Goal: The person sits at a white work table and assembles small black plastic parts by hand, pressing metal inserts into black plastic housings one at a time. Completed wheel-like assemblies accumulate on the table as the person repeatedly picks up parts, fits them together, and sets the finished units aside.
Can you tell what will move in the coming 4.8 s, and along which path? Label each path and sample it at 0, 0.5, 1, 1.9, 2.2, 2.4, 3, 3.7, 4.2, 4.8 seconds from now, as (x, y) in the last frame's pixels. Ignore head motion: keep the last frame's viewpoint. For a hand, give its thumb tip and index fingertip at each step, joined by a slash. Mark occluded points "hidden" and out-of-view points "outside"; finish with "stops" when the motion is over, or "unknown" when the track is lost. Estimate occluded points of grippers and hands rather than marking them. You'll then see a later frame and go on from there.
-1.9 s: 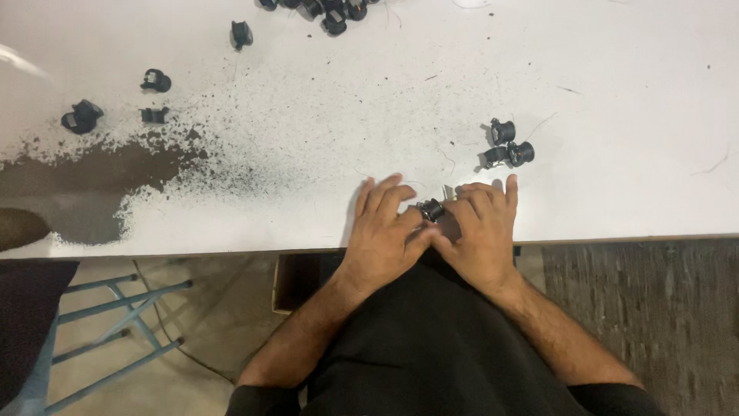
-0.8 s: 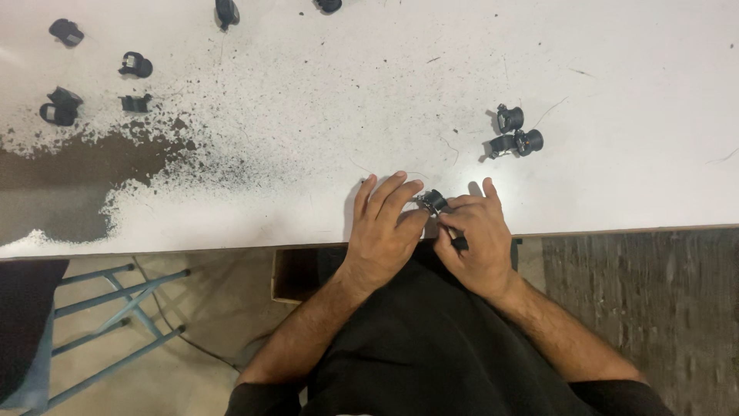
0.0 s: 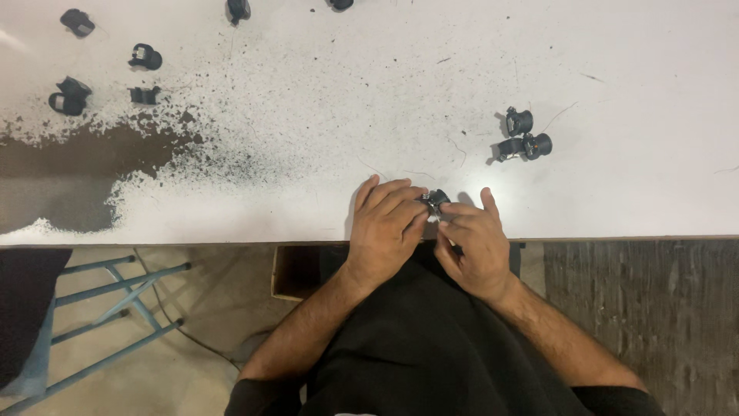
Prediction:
small blade cutter with taped handle: (446, 232) (454, 231) (458, 180) (455, 189) (453, 189) (454, 191) (459, 185) (457, 236) (508, 179) (433, 120)
black plastic coil bobbin: (435, 201) (436, 198) (435, 198) (434, 206) (438, 209) (432, 210) (435, 208) (441, 206) (494, 169) hidden
left hand: (423, 216)/(423, 209) (412, 211)/(408, 204) (417, 204)/(417, 193) (410, 211)/(410, 204) (430, 215)/(430, 204) (416, 209)/(413, 201) (417, 213)/(409, 208) (427, 216)/(420, 211) (420, 174)/(420, 156) (128, 149)/(125, 154)
right hand: (442, 229)/(446, 230) (447, 229)/(449, 223) (438, 215)/(447, 189) (434, 221)/(445, 200) (435, 226)/(445, 202) (433, 227)/(444, 203) (440, 229)/(449, 200) (446, 229)/(453, 223) (511, 182)/(523, 173) (438, 123)/(438, 88)

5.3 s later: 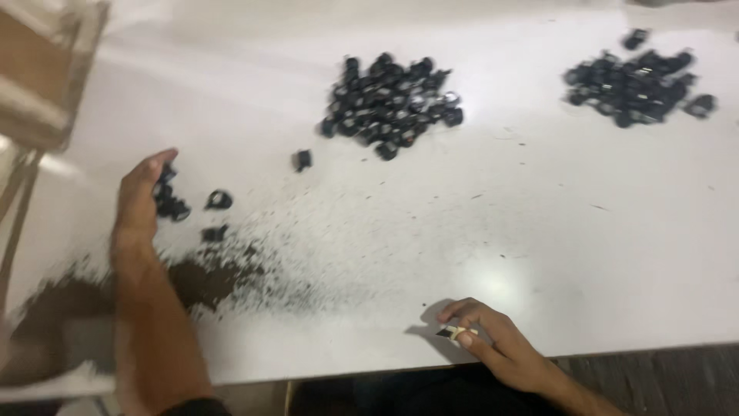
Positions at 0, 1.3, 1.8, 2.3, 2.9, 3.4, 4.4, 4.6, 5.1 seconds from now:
small blade cutter with taped handle: (455, 333) (573, 304) (499, 306) (501, 303) (505, 353) (502, 353) (516, 328) (500, 301) (496, 305)
black plastic coil bobbin: (178, 210) (464, 320) (475, 317) (476, 318) (479, 321) (479, 321) (481, 323) stops
black plastic coil bobbin: (164, 207) (441, 266) stops
black plastic coil bobbin: (163, 192) (431, 241) stops
black plastic coil bobbin: (166, 173) (433, 222) stops
left hand: (164, 139)/(184, 132) (469, 338)/(475, 311) (481, 350)/(477, 338) (472, 336)/(475, 327) (473, 337)/(474, 332) (475, 333)/(472, 328) (460, 336)/(454, 319) (473, 332)/(467, 314) (464, 338)/(465, 333)
right hand: (458, 335)/(455, 332) (578, 315)/(583, 307) (487, 347)/(493, 313) (486, 339)/(495, 315) (490, 346)/(498, 340) (490, 348)/(497, 342) (513, 342)/(507, 335) (488, 345)/(494, 314) (484, 343)/(490, 319)

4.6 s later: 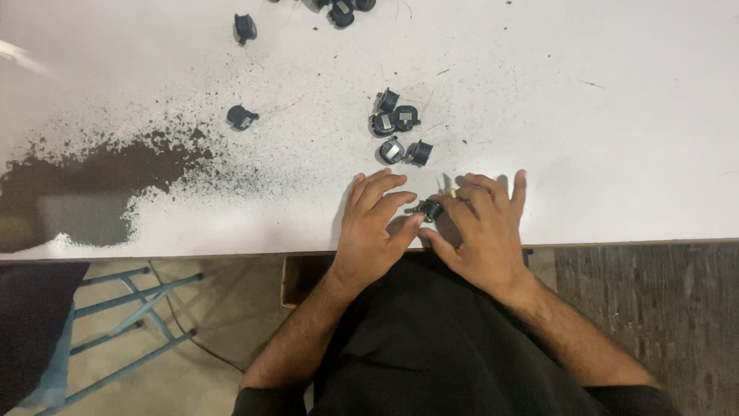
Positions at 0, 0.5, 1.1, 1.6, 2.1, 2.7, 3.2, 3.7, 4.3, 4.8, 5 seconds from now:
small blade cutter with taped handle: (450, 188) (448, 194) (448, 196) (445, 199) (446, 199) (450, 194) (452, 246) (467, 234) (476, 196) (454, 195) (451, 192)
black plastic coil bobbin: (428, 209) (428, 214) (426, 216) (427, 219) (427, 219) (430, 216) (440, 219) (454, 206) (544, 140) stops
black plastic coil bobbin: (419, 153) (419, 153) (419, 153) (419, 153) (419, 153) (419, 153) (419, 153) (419, 153) (430, 203) (425, 213) (429, 213)
left hand: (417, 219)/(412, 200) (409, 224)/(407, 218) (410, 226)/(408, 223) (407, 226)/(405, 223) (408, 225)/(407, 223) (412, 220)/(405, 215) (428, 228)/(419, 224) (440, 219)/(430, 213) (446, 202)/(423, 192) (414, 225)/(411, 198) (416, 245)/(422, 201)
right hand: (434, 232)/(442, 201) (431, 232)/(439, 207) (430, 234)/(437, 209) (429, 237)/(438, 213) (429, 237)/(440, 213) (435, 234)/(441, 208) (443, 242)/(449, 235) (458, 228)/(458, 217) (459, 233)/(467, 210) (437, 228)/(444, 206) (428, 234)/(442, 205)

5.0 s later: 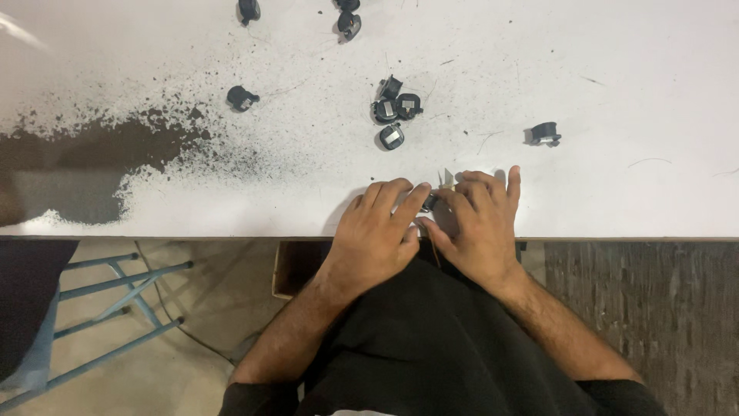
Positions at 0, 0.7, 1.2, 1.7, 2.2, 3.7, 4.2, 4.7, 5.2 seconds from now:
small blade cutter with taped handle: (450, 183) (449, 191) (445, 215) (440, 236) (439, 237) (438, 186) (438, 191) (439, 191) (438, 236)
left hand: (414, 234)/(422, 190) (425, 221)/(425, 209) (416, 225)/(409, 210) (411, 220)/(410, 217) (411, 219)/(408, 213) (404, 213)/(402, 206) (413, 218)/(411, 208) (401, 212)/(395, 209) (412, 219)/(401, 217)
right hand: (426, 224)/(441, 195) (428, 224)/(444, 206) (435, 230)/(438, 220) (431, 230)/(432, 222) (430, 232)/(432, 224) (421, 222)/(428, 197) (421, 227)/(430, 202) (421, 227)/(431, 203) (430, 233)/(432, 223)

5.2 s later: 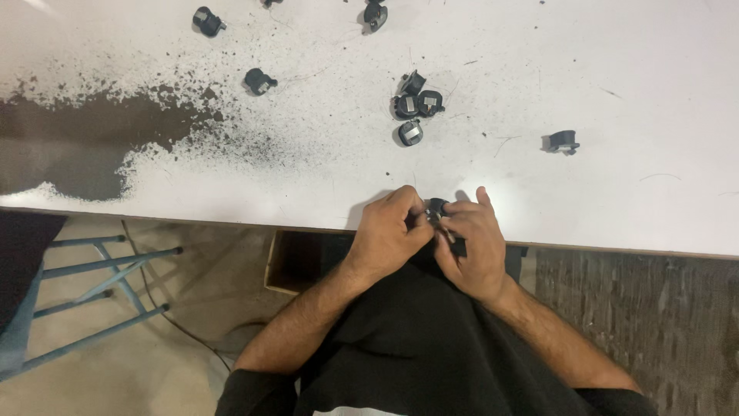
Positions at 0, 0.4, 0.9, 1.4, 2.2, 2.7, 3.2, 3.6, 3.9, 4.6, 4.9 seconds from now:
small blade cutter with taped handle: (449, 236) (453, 237) (489, 193) (448, 174) (459, 189) (459, 189) (460, 191) (458, 190) (460, 191) (472, 189) (464, 233)
black plastic coil bobbin: (435, 210) (439, 211) (512, 167) stops
black plastic coil bobbin: (410, 133) (410, 133) (421, 143) (429, 207) (438, 205) stops
left hand: (424, 217)/(414, 215) (428, 220)/(418, 219) (431, 151)/(415, 130) (414, 204)/(431, 195) (385, 227)/(384, 215) (427, 212)/(438, 196) (421, 217)/(423, 200) (421, 220)/(415, 217) (418, 230)/(409, 222) (405, 227)/(391, 195) (436, 232)/(433, 212)
right hand: (441, 232)/(446, 222) (441, 231)/(443, 223) (497, 205)/(489, 197) (436, 218)/(437, 184) (436, 221)/(454, 203) (439, 222)/(455, 202) (438, 223)/(455, 203) (438, 222)/(456, 204) (437, 221)/(458, 205) (445, 224)/(465, 206) (454, 228)/(470, 213)

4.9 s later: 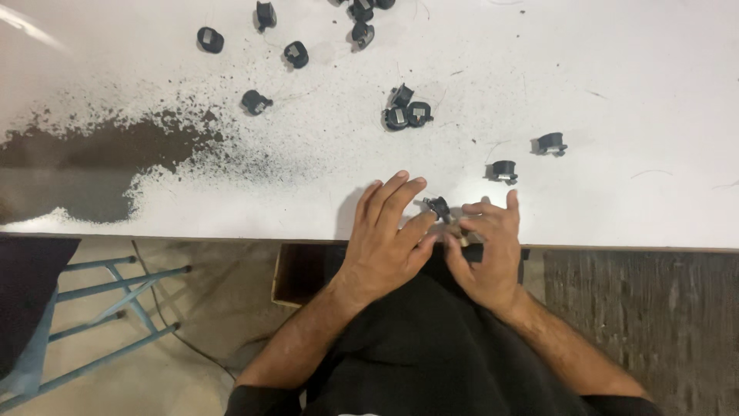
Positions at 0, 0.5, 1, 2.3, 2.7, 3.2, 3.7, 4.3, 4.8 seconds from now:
small blade cutter with taped handle: (460, 237) (452, 240) (452, 239) (450, 239) (455, 188) (453, 194) (454, 190) (458, 240) (479, 201)
black plastic coil bobbin: (436, 208) (436, 210) (436, 210) (432, 209) (437, 207) (437, 211) (436, 211) (443, 212) (476, 173)
left hand: (432, 237)/(427, 218) (426, 221)/(424, 212) (426, 222)/(424, 220) (418, 221)/(422, 211) (419, 216)/(418, 207) (424, 226)/(427, 218) (420, 219)/(411, 215) (430, 222)/(420, 220) (405, 141)/(381, 110)
right hand: (450, 233)/(464, 217) (441, 235)/(448, 227) (441, 233)/(445, 224) (440, 231)/(440, 225) (435, 225)/(448, 198) (436, 229)/(447, 206) (441, 226)/(448, 204) (448, 235)/(452, 228) (480, 210)/(485, 205)

